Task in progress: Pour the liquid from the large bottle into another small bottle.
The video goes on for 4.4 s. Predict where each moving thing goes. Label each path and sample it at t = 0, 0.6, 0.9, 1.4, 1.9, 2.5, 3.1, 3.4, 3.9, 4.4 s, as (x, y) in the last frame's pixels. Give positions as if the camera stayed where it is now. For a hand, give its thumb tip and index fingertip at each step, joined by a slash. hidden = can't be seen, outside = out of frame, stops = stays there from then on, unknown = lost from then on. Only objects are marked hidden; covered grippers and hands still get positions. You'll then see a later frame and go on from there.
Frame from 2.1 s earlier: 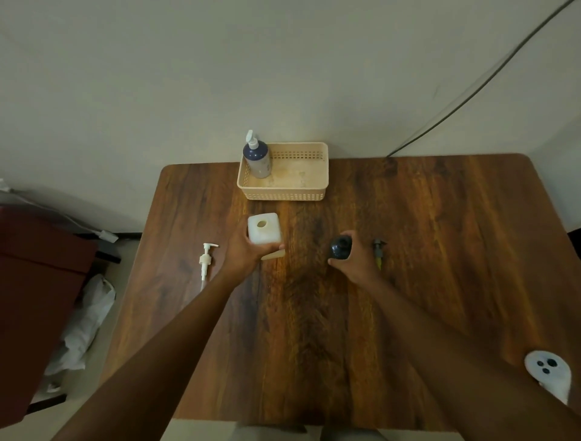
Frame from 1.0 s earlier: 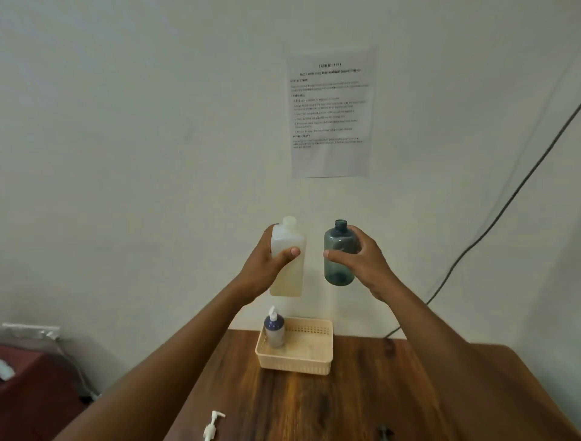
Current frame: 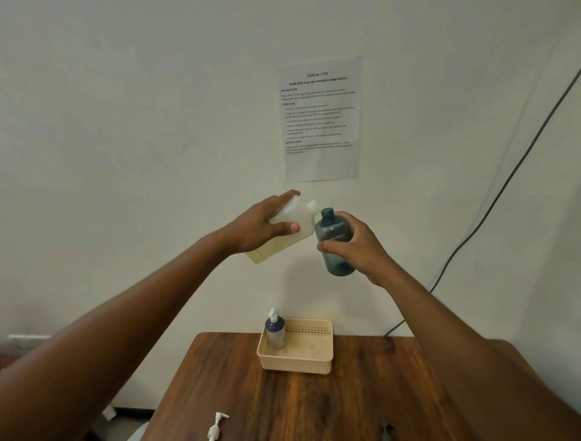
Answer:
large translucent white bottle: (282, 230) (277, 223) (274, 218) (272, 215) (269, 212) (269, 210) (266, 207) (266, 205) (263, 203) (261, 200)
small dark green bottle: (335, 243) (335, 248) (334, 248) (331, 250) (328, 251) (327, 250) (325, 249) (326, 249) (324, 246) (323, 244)
left hand: (299, 224)/(297, 194) (294, 223)/(301, 190) (292, 221)/(302, 187) (288, 221)/(301, 189) (285, 220)/(302, 189) (285, 219)/(303, 188) (282, 216)/(302, 185) (283, 215)/(303, 183) (281, 214)/(302, 182) (279, 211)/(301, 178)
right hand: (319, 244)/(327, 216) (318, 248)/(327, 221) (316, 247)/(325, 220) (313, 249)/(322, 223) (309, 250)/(319, 223) (307, 249)/(317, 222) (306, 248)/(316, 222) (306, 248)/(316, 221) (305, 247)/(314, 220) (303, 244)/(314, 217)

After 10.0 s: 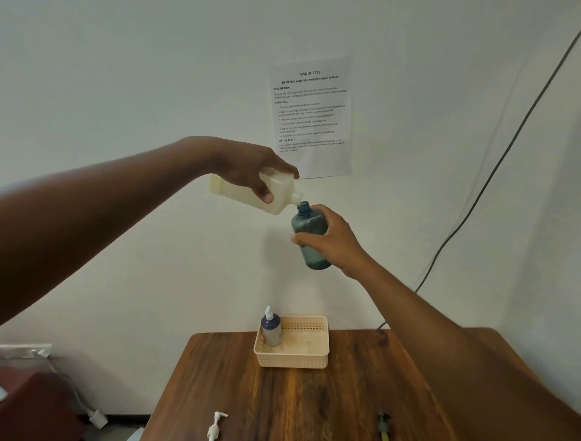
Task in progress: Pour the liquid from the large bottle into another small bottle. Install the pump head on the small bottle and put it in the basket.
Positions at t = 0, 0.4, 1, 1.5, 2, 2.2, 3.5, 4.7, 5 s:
large translucent white bottle: (255, 188) (252, 187) (235, 219) (228, 300) (225, 378) (222, 402) (226, 434) stops
small dark green bottle: (312, 237) (307, 216) (286, 219) (270, 265) (258, 302) (256, 316) (325, 327) (442, 393) (424, 380)
dark pump head with yellow tube: (383, 425) (383, 425) (383, 425) (383, 425) (383, 425) (383, 425) (383, 425) outside (372, 415)
left hand: (270, 200)/(296, 175) (273, 189)/(282, 162) (236, 216)/(233, 191) (226, 305)/(223, 274) (219, 391)/(218, 358) (220, 415)/(217, 380) (280, 393)/(269, 356) (390, 423)/(391, 419) (380, 400)/(380, 393)
right hand: (292, 235)/(304, 210) (287, 208)/(303, 190) (264, 214)/(284, 198) (249, 267)/(269, 244) (238, 306)/(255, 282) (236, 320)/(254, 294) (306, 328)/(324, 307) (419, 389)/(436, 370) (403, 380)/(418, 359)

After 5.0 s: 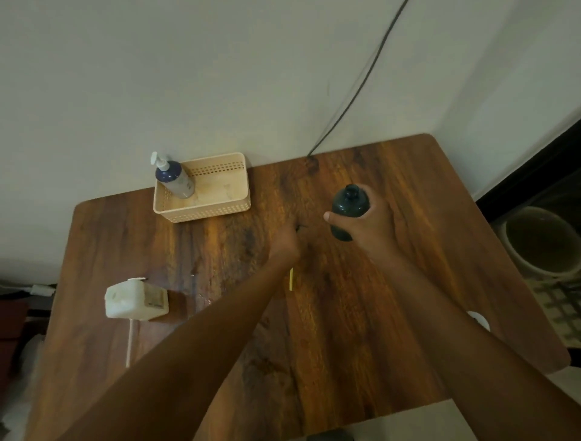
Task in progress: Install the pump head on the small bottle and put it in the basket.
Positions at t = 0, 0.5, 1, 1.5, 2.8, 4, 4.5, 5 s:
small dark green bottle: (349, 212) (238, 158) (90, 95) (30, 78) outside outside outside outside
dark pump head with yellow tube: (294, 248) (167, 146) outside hidden outside hidden hidden hidden
left hand: (303, 233)/(304, 226) (176, 144)/(167, 117) outside unknown
right hand: (324, 216)/(345, 188) (202, 161)/(232, 116) (37, 99)/(60, 29) outside outside outside outside outside

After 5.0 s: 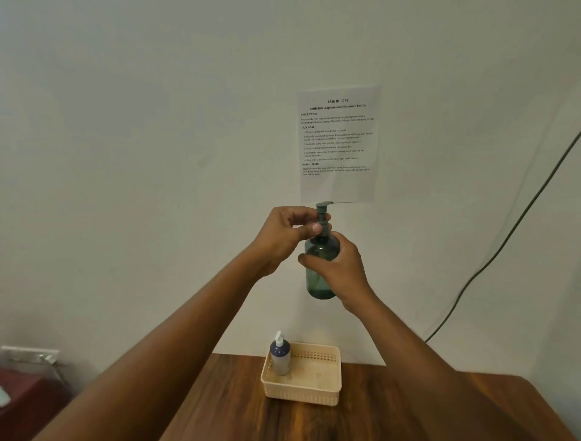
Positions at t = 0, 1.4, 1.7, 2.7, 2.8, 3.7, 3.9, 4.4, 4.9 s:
small dark green bottle: (321, 266) (324, 266) (324, 265) (321, 275) (319, 276) (303, 309) (303, 319) (300, 343) (299, 352)
dark pump head with yellow tube: (323, 219) (325, 215) (322, 213) (321, 234) (319, 236) (304, 283) (303, 297) (301, 324) (300, 339)
left hand: (321, 225)/(326, 218) (326, 227)/(331, 222) (332, 221)/(329, 221) (301, 229)/(300, 217) (299, 237)/(291, 217) (276, 297)/(265, 279) (274, 305)/(262, 289) (272, 329)/(259, 314) (267, 347)/(255, 332)
right hand: (299, 253)/(316, 235) (302, 252)/(316, 230) (301, 249)/(318, 227) (309, 263)/(317, 246) (306, 264)/(317, 247) (287, 303)/(306, 286) (287, 316)/(304, 301) (286, 343)/(302, 329) (288, 357)/(301, 342)

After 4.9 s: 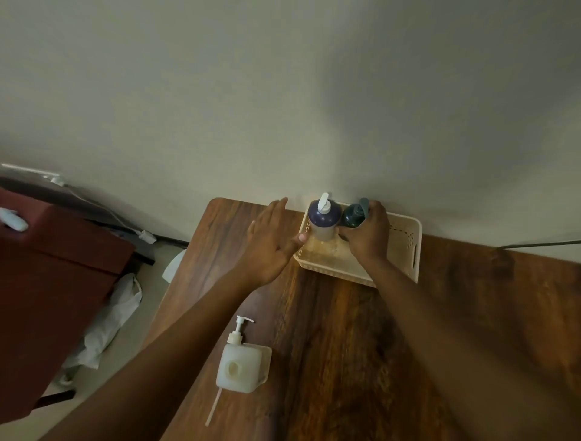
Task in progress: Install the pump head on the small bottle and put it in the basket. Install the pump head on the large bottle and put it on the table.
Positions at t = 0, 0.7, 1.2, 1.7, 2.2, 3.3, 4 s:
large translucent white bottle: (243, 367) (243, 367) (243, 367) (243, 367) (243, 361) (283, 351) (311, 346)
white pump head with tube: (235, 337) (235, 337) (235, 337) (235, 337) (235, 337) (231, 314) (185, 189)
left hand: (304, 230)/(284, 196) (289, 244)/(266, 211) (249, 291)/(223, 244) (167, 362)/(157, 314) (176, 365)/(165, 318) (236, 323)/(238, 308) (244, 201)/(196, 71)
right hand: (336, 229)/(359, 209) (336, 236)/(374, 207) (289, 297)/(336, 230) (217, 434)/(244, 322) (226, 390)/(246, 336) (266, 375)/(288, 320) (272, 376)/(326, 268)

